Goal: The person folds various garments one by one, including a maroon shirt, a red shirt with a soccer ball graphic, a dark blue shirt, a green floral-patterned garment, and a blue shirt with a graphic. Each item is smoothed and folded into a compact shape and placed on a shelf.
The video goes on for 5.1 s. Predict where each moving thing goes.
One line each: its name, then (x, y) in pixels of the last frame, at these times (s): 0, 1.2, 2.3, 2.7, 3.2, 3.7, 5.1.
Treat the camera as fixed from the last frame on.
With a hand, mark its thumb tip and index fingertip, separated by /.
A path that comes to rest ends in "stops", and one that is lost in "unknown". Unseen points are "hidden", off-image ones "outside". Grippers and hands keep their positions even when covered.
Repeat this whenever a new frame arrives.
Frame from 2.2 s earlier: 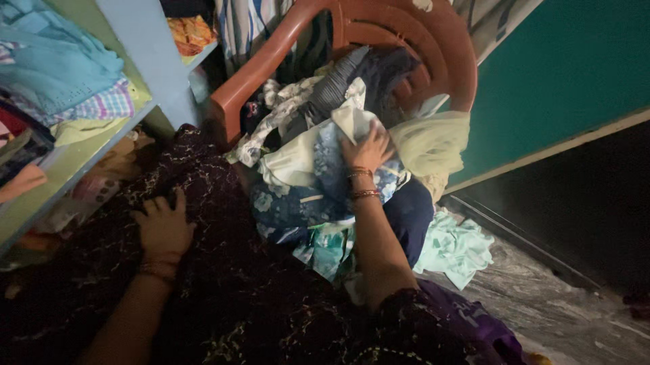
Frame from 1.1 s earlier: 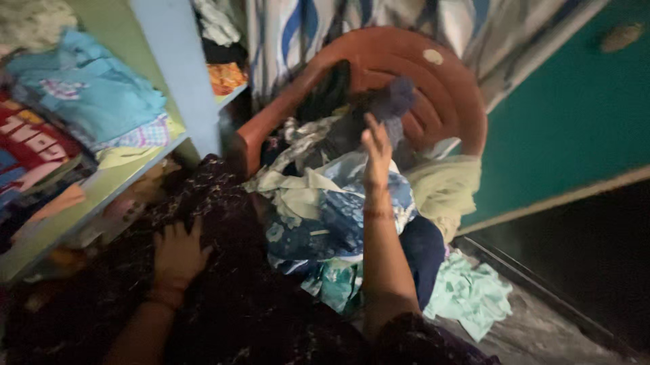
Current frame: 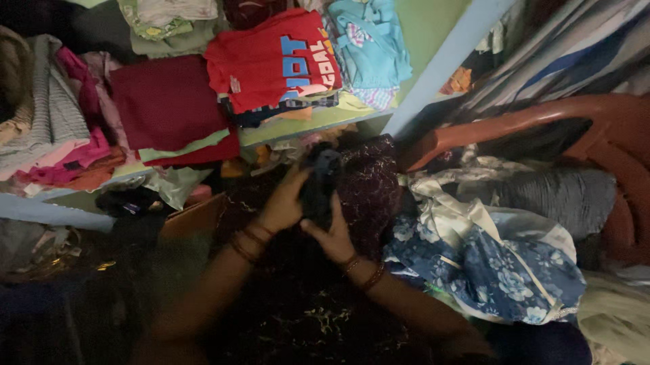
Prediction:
dark navy shirt with sparkly print: (321, 185) (317, 190) (329, 197) (328, 178) (318, 179) (346, 189) (336, 205)
left hand: (315, 190)/(314, 163) (306, 191)/(296, 178) (264, 157)/(265, 143) (262, 167)/(253, 136) (267, 170)/(261, 135) (308, 208)/(303, 157) (301, 196)/(304, 170)
right hand: (309, 224)/(330, 190) (318, 232)/(323, 200) (406, 197)/(389, 185) (439, 183)/(430, 176) (388, 194)/(400, 185) (309, 235)/(335, 184) (326, 241)/(337, 210)

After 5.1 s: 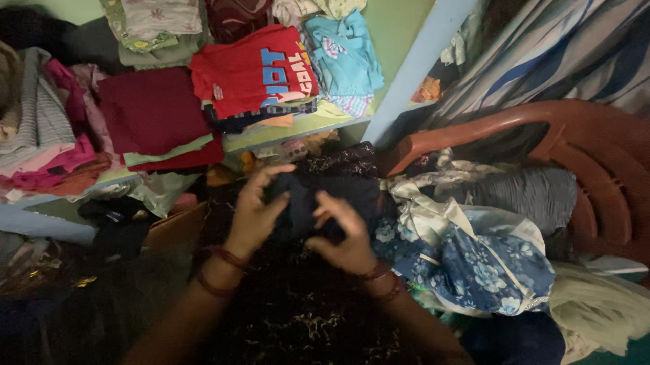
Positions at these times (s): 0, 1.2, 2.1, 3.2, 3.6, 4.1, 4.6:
dark navy shirt with sparkly print: (320, 203) (461, 103) (276, 222) (313, 191) (277, 199) (282, 200) (285, 195)
left hand: (287, 196)/(289, 171) (303, 15)/(330, 2) (166, 198)/(182, 192) (270, 223)/(267, 195) (220, 184)/(203, 167) (227, 179)/(211, 159) (226, 180)/(212, 157)
right hand: (312, 238)/(321, 208) outside (317, 320)/(307, 322) (281, 208)/(286, 179) (352, 222)/(353, 199) (359, 228)/(367, 211) (388, 221)/(389, 213)

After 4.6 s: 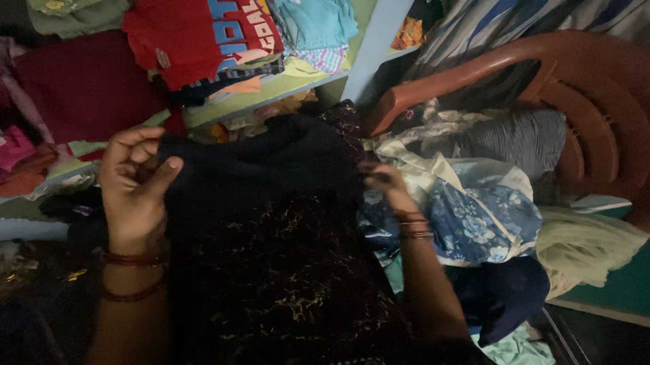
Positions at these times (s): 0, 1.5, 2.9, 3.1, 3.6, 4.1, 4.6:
dark navy shirt with sparkly print: (259, 167) (236, 188) (247, 192) (250, 182) (265, 180) (255, 185) (265, 191)
left hand: (181, 158)/(160, 133) (105, 215)/(82, 191) (152, 212)/(139, 183) (238, 190)/(217, 155) (219, 190)/(186, 157) (265, 180)/(240, 146) (214, 179)/(202, 165)
right hand: (375, 185)/(375, 176) (378, 126)/(380, 115) (364, 154)/(359, 143) (295, 167)/(289, 140) (333, 154)/(337, 137) (265, 173)/(262, 155) (333, 163)/(337, 148)

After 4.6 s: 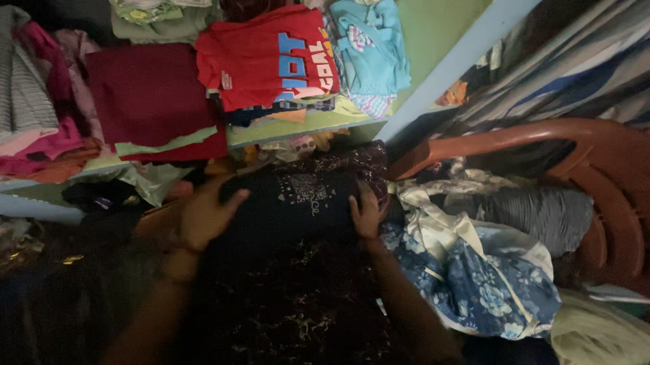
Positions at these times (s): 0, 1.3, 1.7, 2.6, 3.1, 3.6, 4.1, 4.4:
dark navy shirt with sparkly print: (284, 211) (261, 211) (263, 210) (287, 196) (278, 194) (278, 191) (291, 195) (274, 179)
left hand: (244, 192)/(233, 176) (196, 234)/(175, 185) (188, 238)/(178, 189) (325, 222)/(318, 179) (304, 215)/(309, 186) (291, 219)/(282, 177) (298, 219)/(287, 181) (278, 211)/(261, 166)
right hand: (353, 197)/(359, 183) (356, 195)/(359, 188) (350, 197)/(357, 184) (270, 254)/(260, 235) (314, 255)/(303, 223) (299, 198)/(307, 171) (313, 208)/(317, 197) (297, 179)/(294, 159)

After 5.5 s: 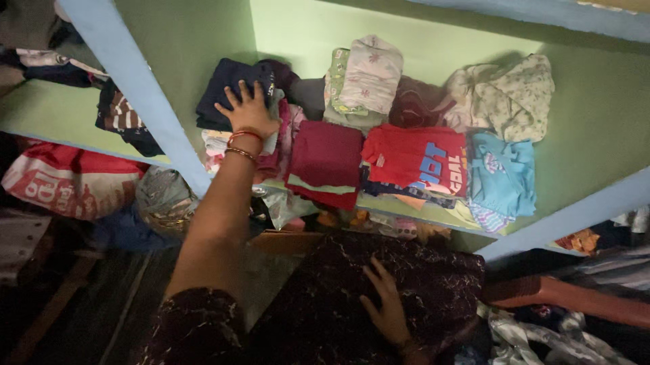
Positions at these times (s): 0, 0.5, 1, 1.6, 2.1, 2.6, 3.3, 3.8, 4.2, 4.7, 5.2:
dark navy shirt with sparkly print: (236, 93) (246, 104) hidden hidden hidden hidden hidden hidden hidden hidden hidden
blue and white floral garment: (523, 345) (523, 345) (523, 345) (523, 345) (523, 345) (523, 345) (523, 345) outside outside stops
grey striped garment: (609, 347) (609, 347) (609, 347) (609, 347) (609, 347) (609, 347) outside outside outside stops
white patterned cloth: (554, 324) (554, 324) (554, 324) (554, 324) (554, 324) outside (491, 361) stops
left hand: (279, 123)/(255, 83) (346, 165)/(344, 139) outside/(450, 349) (415, 362)/(425, 349) (418, 358)/(422, 346) (420, 358)/(423, 347) (418, 357)/(426, 348) (419, 356)/(422, 347) (417, 357)/(421, 348) (420, 357)/(421, 348) (445, 335)/(467, 323)
right hand: (361, 297)/(364, 268) (363, 315)/(366, 286) (419, 341)/(437, 329) outside (517, 350)/(535, 345) outside outside outside outside outside outside/(557, 358)

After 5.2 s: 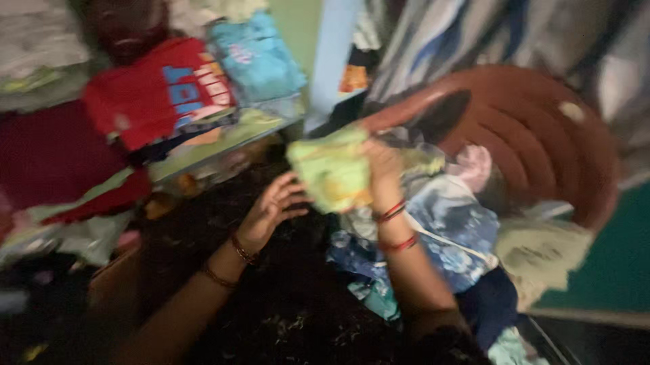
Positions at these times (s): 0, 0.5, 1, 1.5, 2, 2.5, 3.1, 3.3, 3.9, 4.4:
light green printed pants: (335, 170) (264, 209) (247, 208) (205, 208) (211, 216) (229, 215) (162, 210) (152, 232) (147, 230) (157, 229)
left hand: (277, 202)/(293, 179) (174, 226)/(181, 222) (120, 203)/(118, 190) (253, 232)/(256, 212) (212, 236)/(217, 207) (80, 250)/(92, 199) (32, 253)/(33, 232) (19, 257)/(17, 246) (6, 246)/(15, 250) (13, 246)/(23, 253)
right hand: (362, 152)/(354, 154) (290, 222)/(273, 229) (349, 214)/(359, 201) (264, 253)/(259, 230) (317, 204)/(265, 186) (427, 159)/(408, 141) (373, 182)/(356, 174) (357, 193)/(341, 188) (312, 167)/(313, 172) (328, 192)/(325, 197)

